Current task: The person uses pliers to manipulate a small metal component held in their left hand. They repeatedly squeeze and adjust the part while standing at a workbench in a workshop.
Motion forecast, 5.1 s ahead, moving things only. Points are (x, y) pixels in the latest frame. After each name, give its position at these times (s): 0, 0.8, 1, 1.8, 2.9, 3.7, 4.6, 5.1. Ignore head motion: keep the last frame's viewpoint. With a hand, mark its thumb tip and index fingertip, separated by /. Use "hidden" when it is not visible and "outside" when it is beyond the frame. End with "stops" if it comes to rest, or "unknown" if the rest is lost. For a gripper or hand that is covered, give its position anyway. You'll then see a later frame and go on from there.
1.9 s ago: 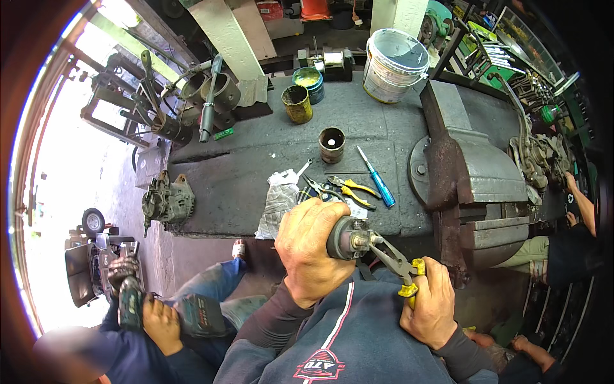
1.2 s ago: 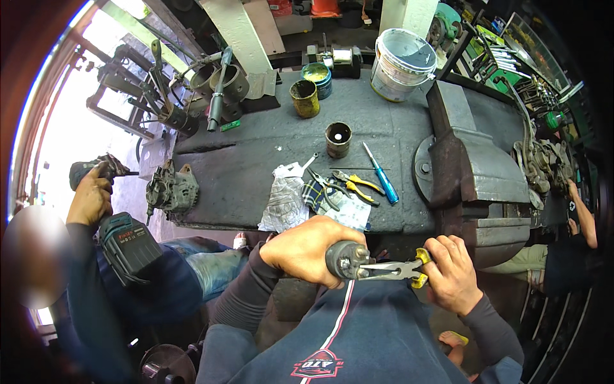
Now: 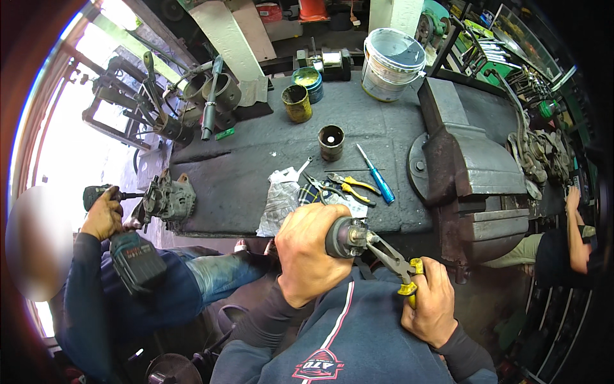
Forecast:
dark cylindrical starter solenoid: (344, 237) (328, 239) (325, 236) (326, 235) (336, 224) (416, 225) (354, 208) (355, 214)
yellow-handled long-nose pliers: (401, 267) (402, 266) (393, 267) (391, 265) (403, 249) (460, 246) (430, 233) (426, 239)
left hand: (349, 240)/(345, 216) (339, 258)/(338, 230) (333, 245)/(328, 218) (328, 233)/(323, 211) (348, 224)/(335, 198) (448, 231)/(427, 213) (375, 216)/(353, 173) (366, 217)/(357, 176)
right hand: (412, 299)/(412, 279) (413, 296)/(411, 272) (399, 301)/(399, 274) (401, 294)/(401, 271) (411, 284)/(413, 258) (454, 290)/(455, 272) (441, 278)/(441, 243) (441, 280)/(440, 249)

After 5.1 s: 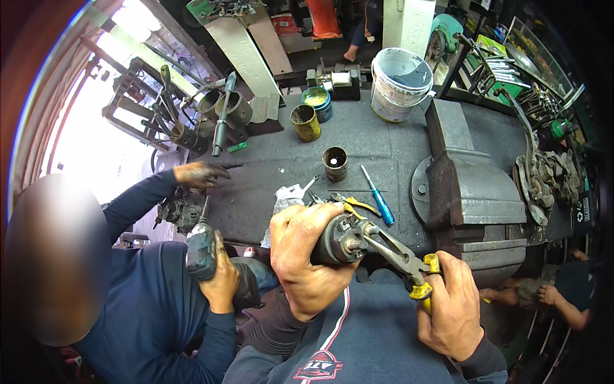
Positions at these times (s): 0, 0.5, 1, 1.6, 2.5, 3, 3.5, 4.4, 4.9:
dark cylindrical starter solenoid: (339, 240) (346, 253) (345, 244) (357, 236) (347, 246) (349, 249) (338, 283) (344, 244) (341, 263)
yellow-handled long-nose pliers: (413, 266) (424, 272) (420, 267) (430, 270) (415, 273) (416, 274) (408, 290) (408, 269) (410, 279)
left hand: (352, 242)/(340, 207) (357, 269)/(359, 221) (357, 258)/(351, 209) (377, 261)/(360, 218) (354, 254)/(347, 214) (357, 254)/(360, 220) (335, 310)/(363, 272) (351, 253)/(351, 215) (349, 283)/(360, 241)
right hand: (424, 306)/(424, 277) (437, 300)/(438, 281) (432, 308)/(430, 283) (433, 311)/(423, 293) (424, 314)/(423, 285) (425, 306)/(426, 286) (429, 303)/(423, 285) (415, 308)/(416, 280) (421, 306)/(420, 285)

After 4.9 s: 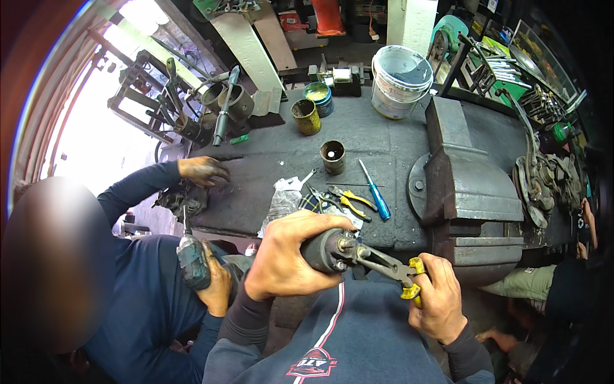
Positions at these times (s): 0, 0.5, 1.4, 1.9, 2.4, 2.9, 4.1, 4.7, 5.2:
dark cylindrical starter solenoid: (329, 251) (330, 242) (335, 239) (326, 268) (332, 235) (339, 233) (331, 237) (332, 244) (333, 254)
yellow-handled long-nose pliers: (401, 273) (403, 269) (394, 268) (385, 281) (391, 266) (389, 263) (389, 265) (390, 267) (391, 270)
left hand: (337, 271)/(348, 230) (340, 274)/(347, 231) (341, 246)/(343, 210) (320, 297)/(346, 263) (343, 252)/(342, 215) (342, 242)/(345, 209) (343, 254)/(339, 217) (339, 263)/(344, 228) (338, 285)/(348, 250)
right hand: (412, 301)/(411, 279) (411, 299)/(409, 277) (400, 304)/(402, 283) (403, 296)/(399, 282) (394, 299)/(397, 278) (391, 299)/(396, 278) (390, 297)/(394, 277) (395, 297)/(396, 277) (401, 294)/(398, 277)

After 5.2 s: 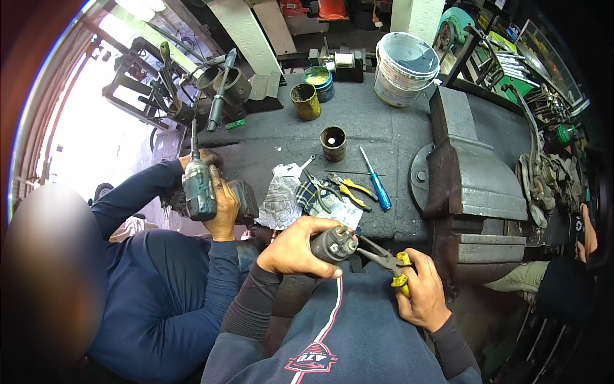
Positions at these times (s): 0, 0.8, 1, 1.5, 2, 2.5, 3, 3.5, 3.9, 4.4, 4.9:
dark cylindrical starter solenoid: (334, 245) (340, 233) (335, 254) (305, 205) (287, 188) (304, 193) (294, 188) (290, 189) (290, 187) (286, 184) (293, 190)
yellow-handled long-nose pliers: (392, 263) (390, 259) (385, 268) (397, 257) (376, 241) (377, 230) (368, 230) (361, 225) (354, 225) (357, 226) (360, 227)
left hand: (339, 278)/(349, 242) (348, 254)/(351, 218) (328, 287)/(355, 258) (327, 211)/(312, 196) (304, 198)/(291, 181) (274, 196)/(269, 175) (261, 166)/(255, 153) (248, 163)/(242, 152) (235, 162)/(229, 153) (217, 161)/(213, 154) (244, 150)/(242, 142)
right hand: (401, 288)/(400, 271) (395, 288)/(397, 270) (399, 283)/(396, 268) (393, 282)/(398, 267) (377, 270)/(382, 256) (374, 256)/(378, 244) (366, 255)/(369, 248) (358, 253)/(361, 241) (354, 251)/(357, 241) (354, 250)/(357, 240) (359, 254)/(362, 244)

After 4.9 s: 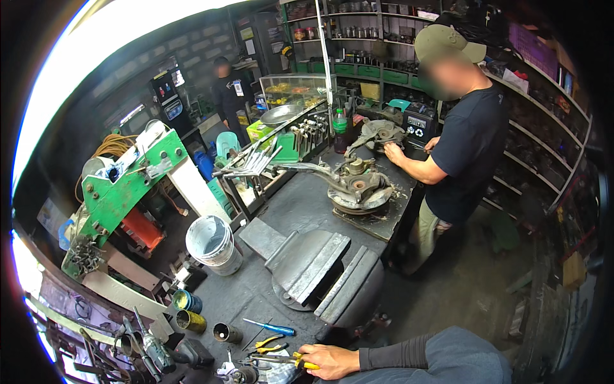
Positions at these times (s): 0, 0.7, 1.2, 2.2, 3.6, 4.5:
dark cylindrical starter solenoid: (243, 375) (240, 374) (246, 370) (252, 374) (234, 353) (235, 354)
yellow-handled long-nose pliers: (288, 360) (289, 363) (296, 355) (314, 344) (284, 378) (284, 377)
left hand: (191, 378)/(185, 374) outside outside (262, 369)/(238, 378) (242, 334)/(220, 341) (236, 334)/(216, 343)
right hand: (307, 372)/(302, 365) (307, 374)/(305, 368) (312, 368)/(309, 359) (331, 359)/(327, 353) outside outside

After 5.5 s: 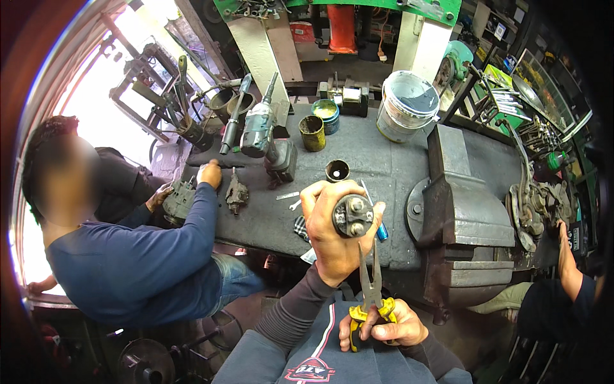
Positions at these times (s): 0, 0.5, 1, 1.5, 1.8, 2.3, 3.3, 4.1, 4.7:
dark cylindrical starter solenoid: (353, 216) (356, 231) (354, 237) (352, 237) (352, 238) (349, 247) (335, 255) (336, 231) (335, 239)
yellow-handled long-nose pliers: (371, 294) (408, 282) (401, 279) (398, 280) (398, 280) (393, 286) (391, 287) (386, 275) (387, 278)
left hand: (376, 209)/(360, 193) (380, 248)/(364, 213) (370, 239)/(357, 220) (362, 237)/(354, 218) (363, 235)/(354, 216) (357, 245)/(354, 223) (338, 268)/(346, 244) (340, 233)/(338, 212) (337, 245)/(338, 220)
right hand: (377, 334)/(367, 338) (398, 313)/(404, 300) (401, 317)/(410, 293) (399, 313)/(406, 290) (402, 315)/(408, 291) (394, 314)/(402, 297) (403, 309)/(406, 293) (386, 312)/(394, 285) (392, 313)/(397, 289)

